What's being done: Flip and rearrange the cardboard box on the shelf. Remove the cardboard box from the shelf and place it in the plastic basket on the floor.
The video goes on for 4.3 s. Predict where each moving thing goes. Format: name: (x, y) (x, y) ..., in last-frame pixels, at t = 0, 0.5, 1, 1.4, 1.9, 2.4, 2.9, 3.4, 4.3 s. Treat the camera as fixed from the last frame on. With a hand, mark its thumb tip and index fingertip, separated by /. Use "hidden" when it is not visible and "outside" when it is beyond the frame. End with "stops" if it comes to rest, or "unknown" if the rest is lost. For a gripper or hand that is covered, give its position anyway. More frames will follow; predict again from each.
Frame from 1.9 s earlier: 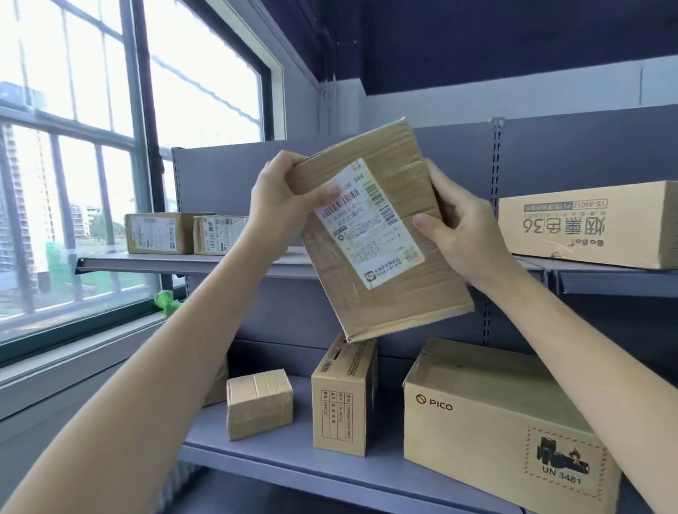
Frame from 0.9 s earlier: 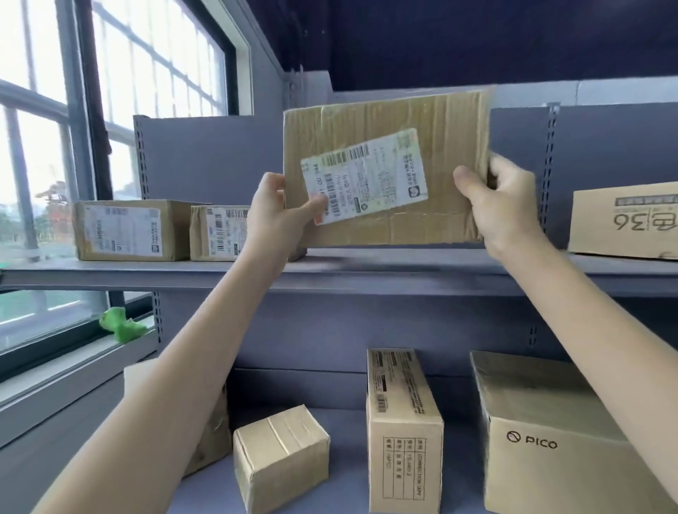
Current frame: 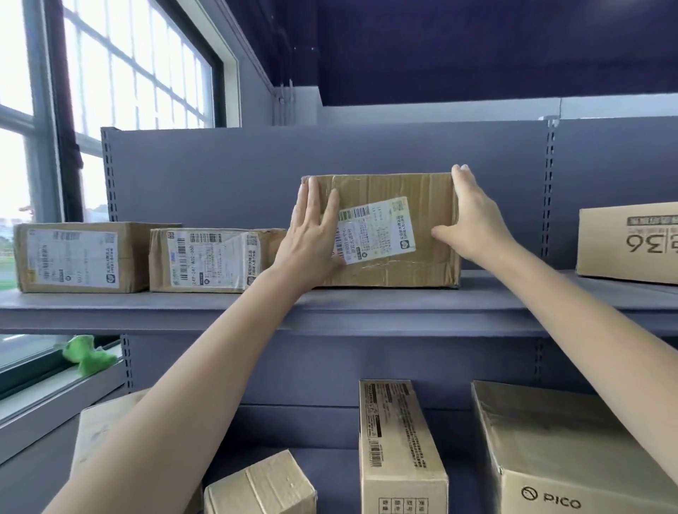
brown cardboard box with green-edged label: (381, 230) (378, 230) (366, 233) stops
cardboard box with printed 36 and handwriting: (630, 243) (630, 243) (630, 243) (630, 243) (630, 243) (630, 243) (621, 247) (612, 239) (667, 189)
left hand: (348, 255)/(329, 182) (347, 253)/(332, 186) (467, 261)/(447, 197) (676, 306)/(626, 233) outside outside outside outside outside
right hand: (436, 227)/(458, 159) (454, 220)/(474, 157) (580, 250)/(582, 189) outside outside outside outside outside outside

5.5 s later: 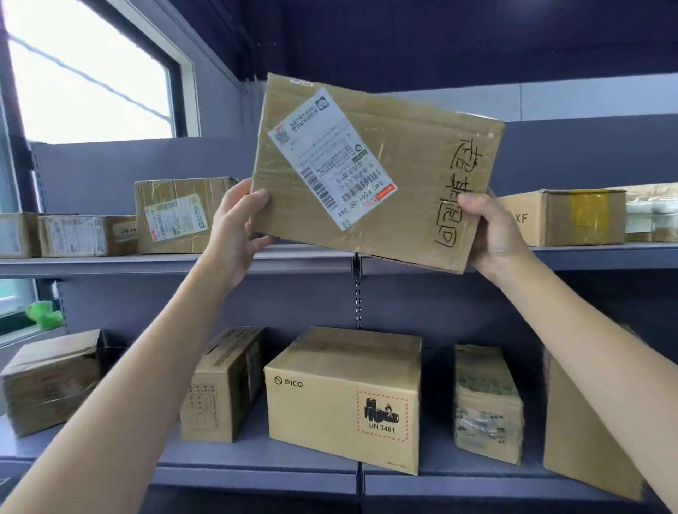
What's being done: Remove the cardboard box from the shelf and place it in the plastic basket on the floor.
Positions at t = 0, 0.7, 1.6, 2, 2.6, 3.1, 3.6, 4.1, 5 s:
cardboard box with printed 36 and handwriting: (373, 173) (364, 134) (379, 330) (397, 460) outside outside outside outside outside
left hand: (268, 193)/(271, 183) (288, 208)/(291, 209) (333, 367)/(328, 333) (355, 501)/(349, 459) outside outside outside outside outside
right hand: (456, 200)/(450, 180) (453, 209)/(422, 200) (458, 374)/(417, 345) (483, 503)/(429, 463) outside outside outside outside outside

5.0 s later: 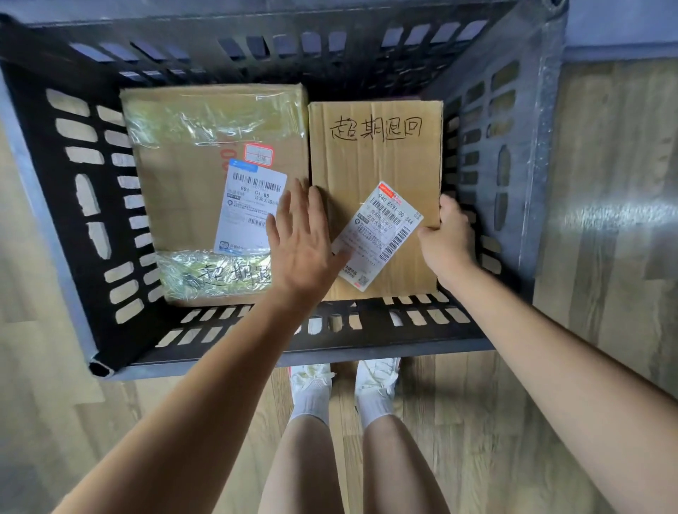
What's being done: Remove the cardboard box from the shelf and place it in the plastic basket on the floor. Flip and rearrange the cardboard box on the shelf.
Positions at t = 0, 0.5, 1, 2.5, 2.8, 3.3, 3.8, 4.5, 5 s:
cardboard box with printed 36 and handwriting: (377, 198) (374, 199) (373, 212) hidden hidden hidden hidden hidden hidden
left hand: (345, 245)/(308, 183) (333, 249)/(325, 205) (312, 279)/(302, 219) unknown
right hand: (422, 230)/(426, 197) (406, 231)/(432, 193) (415, 253)/(430, 195) unknown

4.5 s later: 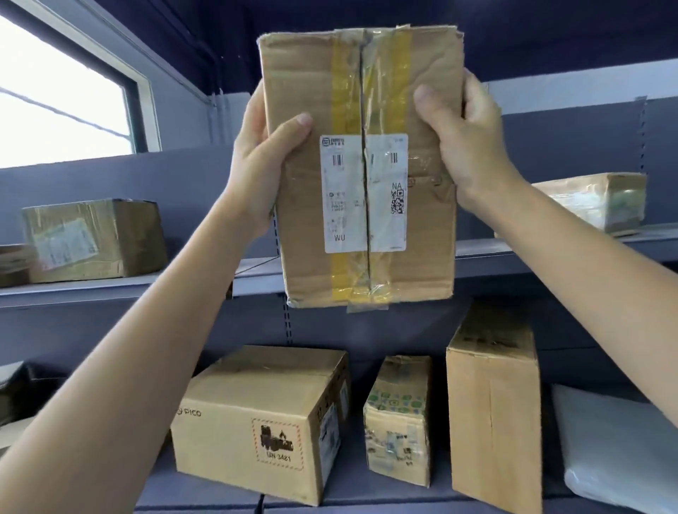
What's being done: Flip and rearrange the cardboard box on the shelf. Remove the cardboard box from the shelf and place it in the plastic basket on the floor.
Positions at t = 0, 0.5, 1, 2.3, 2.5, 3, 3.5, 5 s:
cardboard box with yellow tape: (364, 170) (270, 153) (299, 174) (234, 229) (234, 228) (224, 227) stops
small cardboard box with clear tape and white labels: (591, 205) (591, 205) (591, 205) (591, 205) (591, 205) (591, 205) (591, 205) (548, 209)
left hand: (307, 124)/(299, 92) (176, 147)/(142, 136) (167, 185)/(168, 168) (190, 254)/(152, 222) (189, 250)/(155, 225) (215, 237)/(198, 210) (367, 213)/(344, 181) (523, 205)/(498, 184)
right hand: (413, 92)/(422, 77) (346, 221)/(345, 228) (357, 164)/(352, 161) (257, 227)/(271, 207) (259, 226)/(271, 211) (297, 224)/(319, 198) (453, 218)/(461, 190) (577, 204)/(569, 183)

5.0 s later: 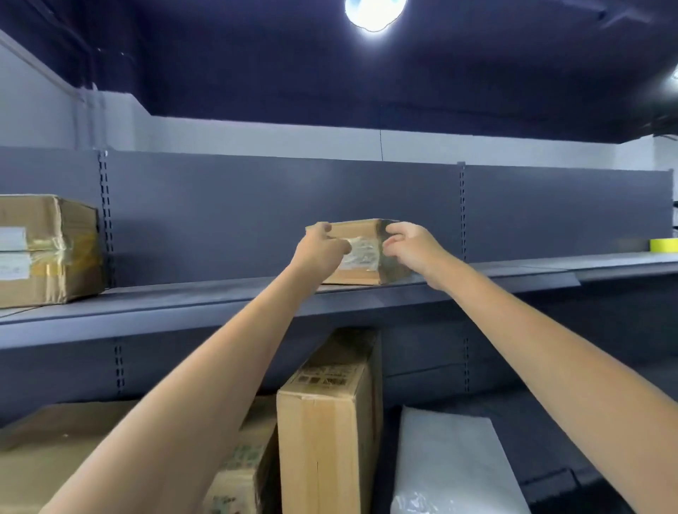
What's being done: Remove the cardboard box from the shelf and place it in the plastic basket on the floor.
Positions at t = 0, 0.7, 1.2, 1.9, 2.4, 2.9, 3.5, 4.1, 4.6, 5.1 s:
small cardboard box with clear tape and white labels: (366, 251) (361, 256) (325, 220) (269, 222) (205, 268) (133, 320) (30, 473) outside outside outside
left hand: (342, 247)/(328, 224) (306, 269)/(313, 266) (268, 235)/(272, 199) (169, 199)/(164, 137) (50, 236)/(95, 205) outside outside outside outside outside
right hand: (387, 249)/(387, 229) (363, 275)/(367, 268) (343, 218)/(339, 201) (281, 160)/(269, 182) (103, 332)/(178, 258) outside/(59, 363) outside outside outside outside

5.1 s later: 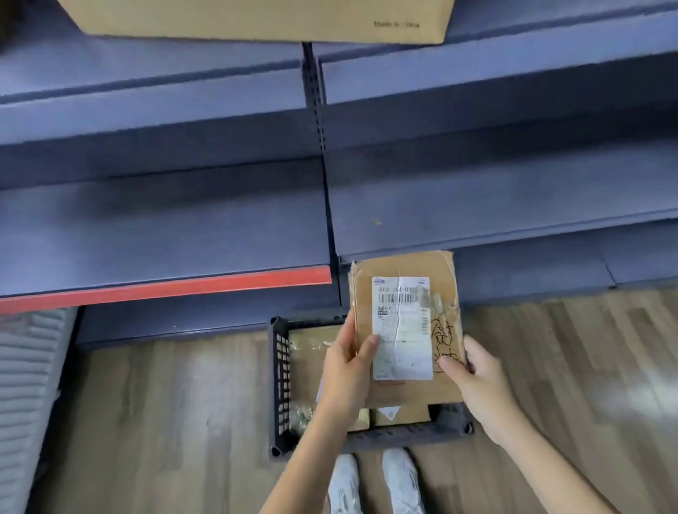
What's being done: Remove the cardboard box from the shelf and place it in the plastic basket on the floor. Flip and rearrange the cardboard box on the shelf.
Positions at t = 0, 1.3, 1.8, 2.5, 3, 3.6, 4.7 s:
small cardboard box with clear tape and white labels: (408, 329) (400, 354) (397, 351) (400, 355) (400, 355) (400, 355) hidden
left hand: (375, 338)/(370, 306) (379, 373)/(382, 356) (380, 368)/(371, 346) (367, 362)/(355, 336) (340, 342)/(316, 283) unknown
right hand: (439, 361)/(429, 345) (419, 375)/(425, 354) (416, 374)/(423, 353) (403, 364)/(411, 336) (416, 338)/(415, 289) unknown

